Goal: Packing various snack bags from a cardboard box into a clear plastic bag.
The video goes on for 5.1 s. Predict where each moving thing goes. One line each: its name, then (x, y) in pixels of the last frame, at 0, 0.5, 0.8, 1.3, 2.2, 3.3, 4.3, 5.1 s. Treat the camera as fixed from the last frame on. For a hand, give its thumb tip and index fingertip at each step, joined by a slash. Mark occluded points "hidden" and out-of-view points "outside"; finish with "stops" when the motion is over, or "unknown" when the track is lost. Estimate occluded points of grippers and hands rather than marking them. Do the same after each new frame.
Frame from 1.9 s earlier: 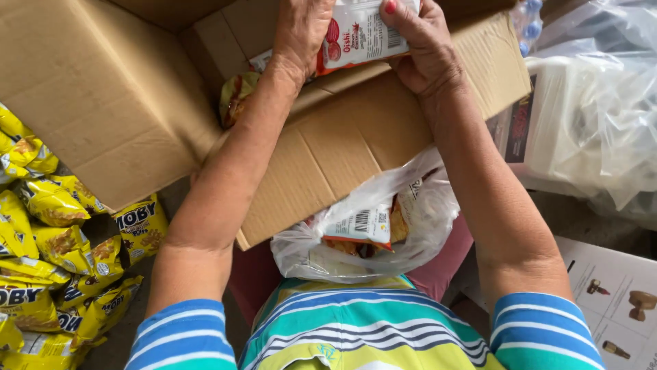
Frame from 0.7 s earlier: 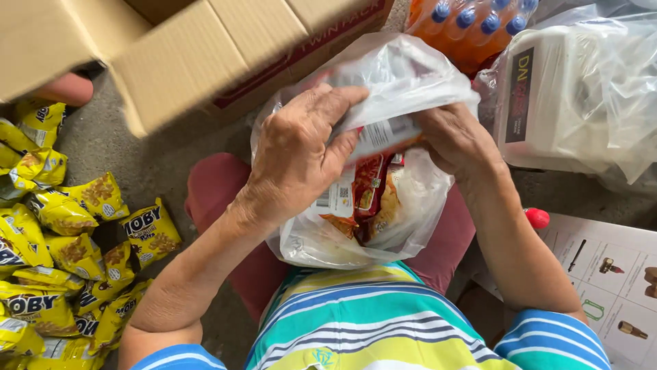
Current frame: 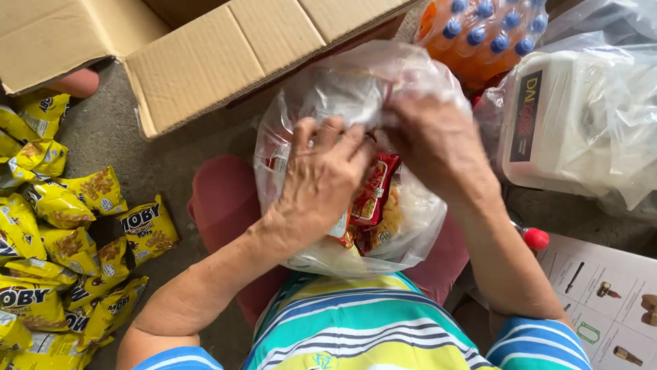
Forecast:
open cardboard box: (205, 46) (236, 20) (259, 42) (268, 27) (265, 31) outside stops
clear plastic bag of snacks: (361, 162) (355, 179) (355, 179) (355, 179) (355, 179) (355, 179) (356, 103) (342, 106)
orange and white Oishi snack bag: (344, 108) (322, 110) hidden hidden hidden hidden hidden hidden
pale yellow Cracklings snack bag: hidden hidden hidden (236, 51) (319, 6) outside (382, 134) (385, 128)
right hand: (385, 130)/(387, 108) (326, 5)/outside (314, 9)/(333, 22) (332, 30)/(341, 31) (327, 19)/outside outside (414, 81)/(410, 71) (407, 82)/(419, 44)

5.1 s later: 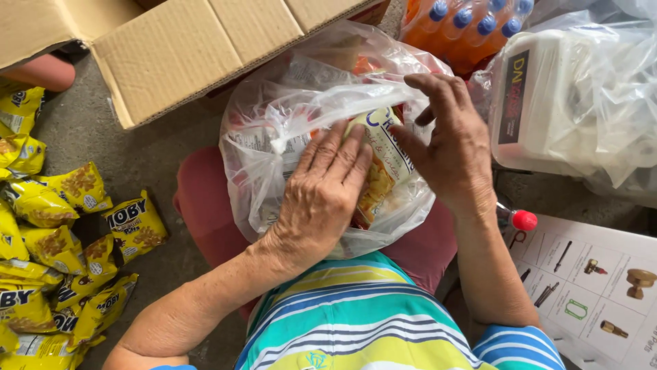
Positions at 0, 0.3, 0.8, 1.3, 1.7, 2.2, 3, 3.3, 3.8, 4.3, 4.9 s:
open cardboard box: (185, 41) (185, 41) (227, 24) (250, 15) outside outside outside outside stops
clear plastic bag of snacks: (334, 142) (332, 144) (348, 154) stops
pale yellow Cracklings snack bag: (380, 164) (366, 168) stops
orange and white Oishi snack bag: (245, 5) (245, 5) (245, 5) (245, 5) outside (276, 12) outside outside outside (426, 33) (389, 91)
left hand: (353, 179)/(365, 142) (327, 143)/(320, 118) (275, 72)/(222, 25) outside (265, 42)/outside (271, 52)/(267, 28) outside outside (328, 68)/(326, 7) (357, 131)/outside (336, 102)/(327, 74)
right hand: (402, 120)/(414, 83) (385, 116)/(399, 69) outside (317, 25)/(327, 23) (318, 27)/(325, 21) (317, 32)/(327, 30) outside outside (400, 38)/outside (457, 65)/(455, 11) (397, 132)/(388, 84)

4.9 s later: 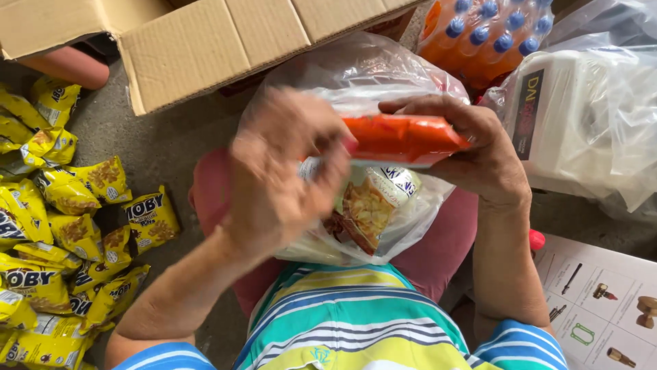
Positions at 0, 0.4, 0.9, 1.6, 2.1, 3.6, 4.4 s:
open cardboard box: (210, 36) (210, 36) (210, 36) (210, 36) (291, 4) outside outside
clear plastic bag of snacks: (351, 152) (351, 153) (347, 141) (364, 181) stops
orange and white Oishi snack bag: (400, 139) (420, 143) (367, 148) (350, 168) stops
left hand: (347, 142)/(339, 117) (373, 191)/(322, 117) (350, 187)/(341, 91) (347, 114)/(343, 74) outside outside (392, 4)/outside
right hand: (407, 170)/(400, 123) (468, 152)/(464, 122) (411, 164)/(396, 146) outside (328, 81)/(336, 38) (329, 71)/(342, 15) (410, 4)/outside

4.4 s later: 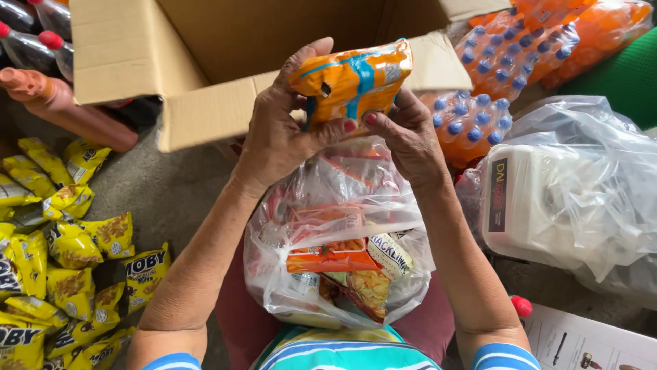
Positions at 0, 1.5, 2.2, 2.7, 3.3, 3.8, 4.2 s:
orange and blue snack bag: (352, 84) (346, 183) (352, 164) (379, 165) (390, 163) (387, 164) (381, 173)
left hand: (354, 128)/(321, 45) (349, 193)/(342, 156) (323, 147)/(327, 130) (312, 148)/(319, 140) (338, 175)/(338, 177) (339, 181)/(334, 186) (358, 193)/(350, 174)
right hand: (374, 118)/(373, 87) (360, 200)/(357, 187) (382, 188)/(412, 137) (413, 177)/(417, 155) (430, 156)/(417, 142) (431, 147)/(415, 140) (433, 151)/(419, 142)

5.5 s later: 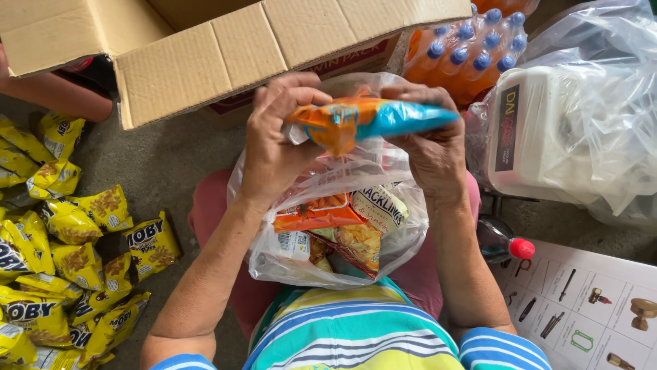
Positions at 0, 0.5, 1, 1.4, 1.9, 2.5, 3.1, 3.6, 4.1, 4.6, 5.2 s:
open cardboard box: (226, 46) (226, 46) (226, 46) (226, 46) (226, 46) (226, 46) (233, 19) (266, 44) (278, 11) outside outside
clear plastic bag of snacks: (334, 195) (334, 195) (330, 164) (329, 153) (332, 155) (333, 151) (343, 222) stops
orange and blue snack bag: (368, 121) (394, 124) (410, 218) (406, 160) (344, 133) (344, 127) (353, 151) stops
pale yellow Cracklings snack bag: hidden hidden hidden hidden hidden hidden hidden (262, 5) (262, 5) (262, 5) outside
left hand: (339, 134)/(325, 99) (342, 186)/(334, 113) (319, 168)/(327, 154) (324, 170)/(325, 82) (340, 185)/(341, 106) (333, 195)/(335, 128) (260, 60)/(212, 13) (264, 107)/(239, 80) (281, 54)/(275, 5) (278, 74)/(287, 23) (277, 15)/(266, 4)
right hand: (388, 134)/(403, 95) (425, 133)/(433, 127) (486, 221)/(448, 179) (441, 166)/(442, 133) (352, 171)/(358, 133) (331, 174)/(339, 115) (326, 85)/(329, 46) (294, 109)/(297, 60) (300, 128)/(305, 77) stops

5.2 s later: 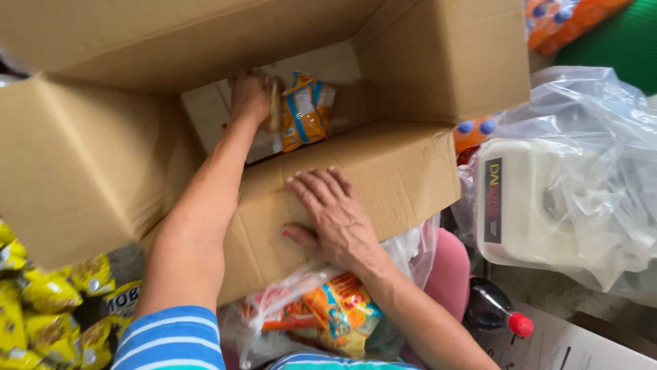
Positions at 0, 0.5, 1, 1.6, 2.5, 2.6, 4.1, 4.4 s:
open cardboard box: (277, 134) (262, 158) (255, 162) (254, 156) (264, 163) stops
pale yellow Cracklings snack bag: (269, 105) (239, 248) (136, 350) (180, 244) (162, 292) (160, 296) (213, 219) (201, 235)
left hand: (272, 84)/(261, 73) (263, 99)/(270, 76) (269, 129)/(270, 91) (271, 132)/(265, 116) (249, 104)/(247, 105) (246, 107)/(245, 105) (264, 115)/(256, 107) (261, 113)/(257, 109)
right hand: (286, 235)/(290, 182) (371, 130)/(358, 116) (321, 131)/(334, 102) (333, 125)/(336, 114) (336, 125)/(338, 109) (341, 122)/(341, 110) (344, 128)/(357, 106) (339, 132)/(352, 103)

